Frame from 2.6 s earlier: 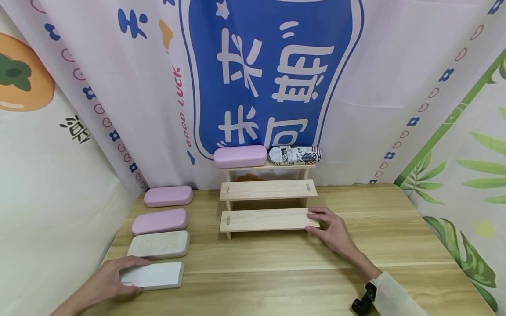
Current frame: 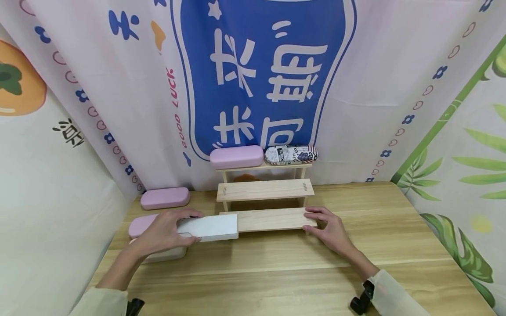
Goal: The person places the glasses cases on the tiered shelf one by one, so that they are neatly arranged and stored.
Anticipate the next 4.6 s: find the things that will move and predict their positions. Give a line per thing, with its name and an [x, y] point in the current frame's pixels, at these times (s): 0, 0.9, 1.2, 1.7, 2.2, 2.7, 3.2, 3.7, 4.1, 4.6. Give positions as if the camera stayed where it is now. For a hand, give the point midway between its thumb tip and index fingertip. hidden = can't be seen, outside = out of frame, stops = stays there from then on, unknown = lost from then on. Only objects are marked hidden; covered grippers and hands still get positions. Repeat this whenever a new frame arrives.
white rectangular glasses case: [207, 228] [235, 206] [245, 201] [259, 195] [271, 190] [284, 187] [292, 186] [293, 186] stops
left hand: [196, 228] [223, 208] [232, 202] [245, 196] [258, 192] [270, 188] [279, 186] [281, 186] stops

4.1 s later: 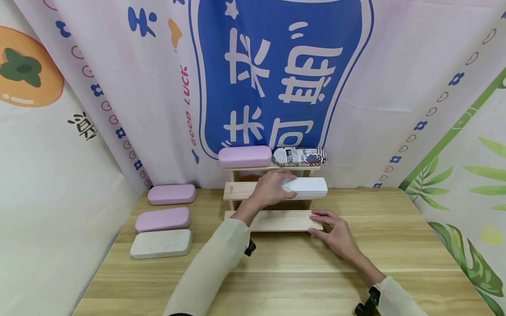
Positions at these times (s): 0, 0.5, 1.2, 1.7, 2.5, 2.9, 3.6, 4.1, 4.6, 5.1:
left hand: [289, 185] [290, 183] [289, 183] [288, 183] [277, 192] [268, 198] [246, 210] [222, 214] [199, 221] [181, 227]

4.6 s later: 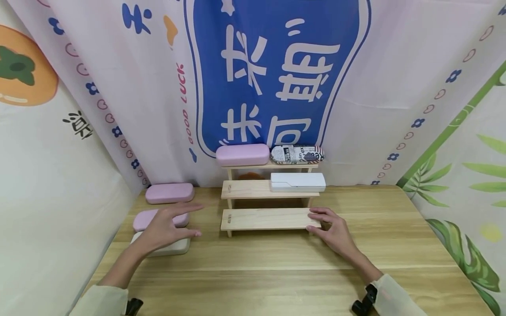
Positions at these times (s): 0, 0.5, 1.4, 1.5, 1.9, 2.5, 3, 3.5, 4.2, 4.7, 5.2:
left hand: [196, 220] [179, 226] [159, 238] [158, 239] [153, 240] [151, 241] [152, 243] [152, 243] [153, 244] [154, 244] [157, 241]

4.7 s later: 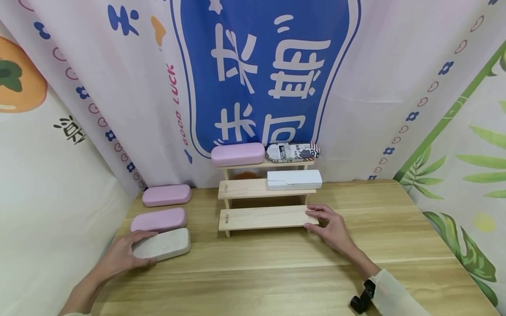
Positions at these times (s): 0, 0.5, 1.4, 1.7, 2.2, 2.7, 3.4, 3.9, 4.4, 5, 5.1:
beige rounded glasses case: [161, 245] [163, 242] [175, 229] [180, 224] [192, 215] [205, 204] [218, 194] [226, 189] [232, 185] stops
left hand: [152, 246] [154, 244] [166, 230] [173, 224] [181, 215] [194, 205] [206, 194] [214, 189] [221, 186] stops

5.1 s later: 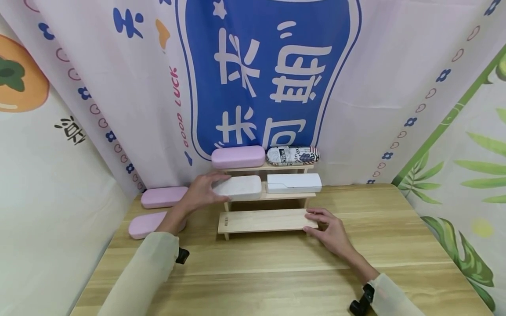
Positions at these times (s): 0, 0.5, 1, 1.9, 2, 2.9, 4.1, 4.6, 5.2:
left hand: [224, 188] [226, 189] [227, 188] [219, 190] [217, 190] [188, 196] [163, 216] [160, 218] [158, 221]
right hand: [298, 222] [298, 222] [298, 222] [298, 222] [298, 222] [298, 222] [299, 222] [304, 220] [308, 216]

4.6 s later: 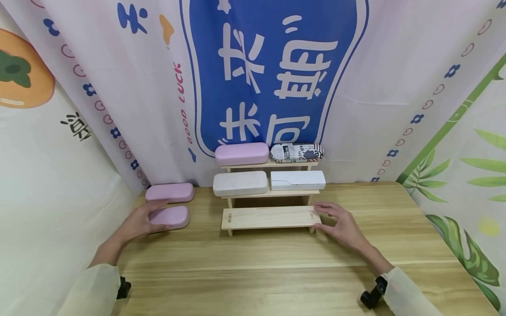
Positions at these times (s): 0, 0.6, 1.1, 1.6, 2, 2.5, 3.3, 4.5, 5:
pink glasses case: [162, 219] [163, 219] [164, 219] [165, 220] [170, 222] [182, 221] [202, 221] [246, 217] [264, 213]
left hand: [164, 214] [162, 218] [162, 219] [162, 219] [166, 222] [177, 221] [196, 221] [239, 218] [258, 215]

